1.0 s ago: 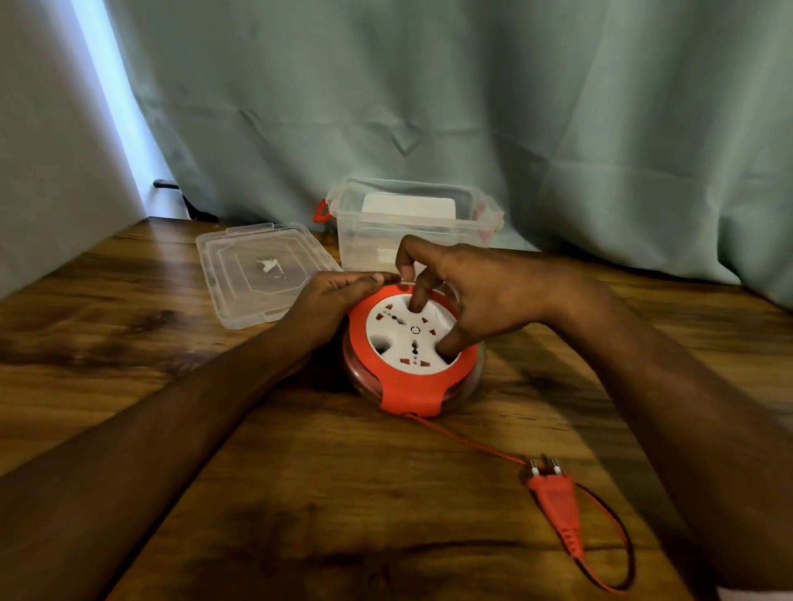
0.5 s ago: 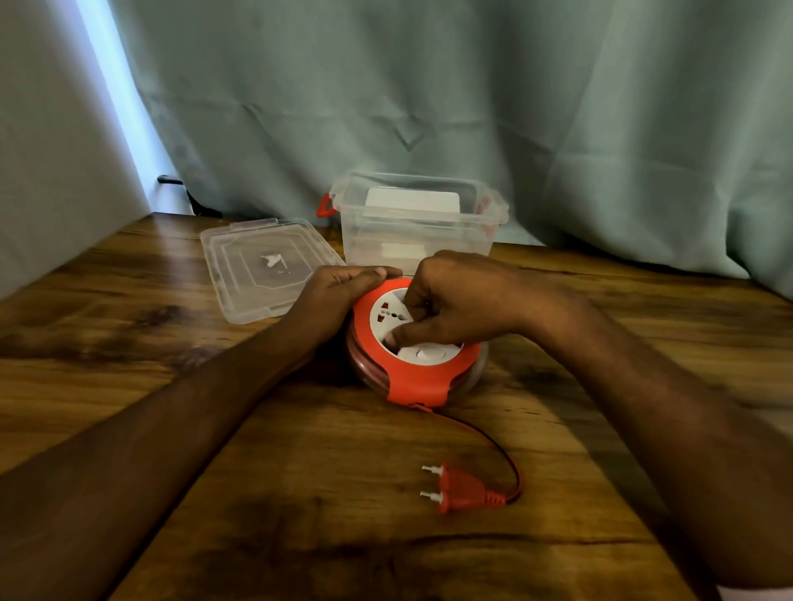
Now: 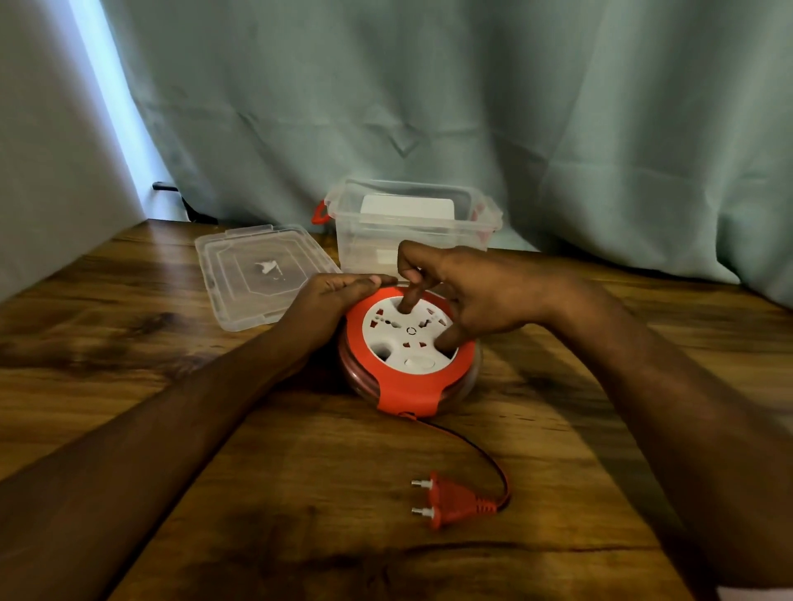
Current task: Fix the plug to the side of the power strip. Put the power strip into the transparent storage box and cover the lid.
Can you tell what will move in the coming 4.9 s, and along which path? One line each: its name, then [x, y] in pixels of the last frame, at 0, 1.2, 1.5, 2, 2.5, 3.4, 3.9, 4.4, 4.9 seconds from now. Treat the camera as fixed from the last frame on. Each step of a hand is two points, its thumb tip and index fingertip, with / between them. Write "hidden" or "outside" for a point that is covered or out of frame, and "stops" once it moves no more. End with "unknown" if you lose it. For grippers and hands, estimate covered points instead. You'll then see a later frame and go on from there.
round red and white power strip reel: [409, 346] [412, 350] [421, 362] [437, 439] [435, 438] [435, 438] [437, 443] [471, 75] [393, 266]
transparent storage box with red latches: [410, 229] [410, 229] [410, 229] [410, 229] [409, 232] [417, 291] [422, 288] [420, 289] [416, 292]
left hand: [371, 278]/[390, 283] [378, 280]/[396, 285] [386, 284]/[400, 305] [424, 348]/[419, 359] [366, 250]/[348, 207] [322, 254]/[314, 226] [320, 254]/[316, 221] [315, 247]/[311, 212] [314, 242]/[309, 217]
right hand: [438, 348]/[416, 287] [426, 365]/[397, 277] [413, 381]/[413, 323] [440, 394]/[429, 376] [460, 239]/[485, 212] [460, 386]/[532, 273] [463, 466]/[451, 407] [479, 56]/outside [389, 242]/[382, 192]

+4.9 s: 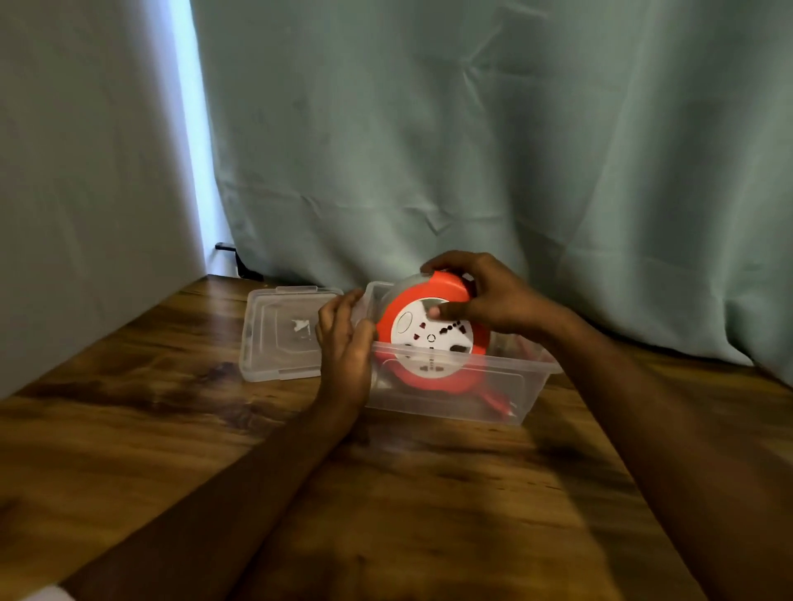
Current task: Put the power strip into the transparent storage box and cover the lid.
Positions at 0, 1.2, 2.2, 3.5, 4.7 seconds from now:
round red and white power strip reel: [432, 335] [440, 353] stops
transparent plastic lid: [291, 332] [284, 308] [448, 302] [458, 320] [450, 321]
left hand: [370, 313]/[362, 288] [325, 340]/[330, 326] [356, 245]/[373, 263] [474, 320]/[463, 287] [431, 308]/[417, 281]
right hand: [431, 315]/[426, 271] [506, 308]/[515, 306] [559, 293]/[556, 274] [530, 322]/[532, 300] [529, 320]/[547, 338]

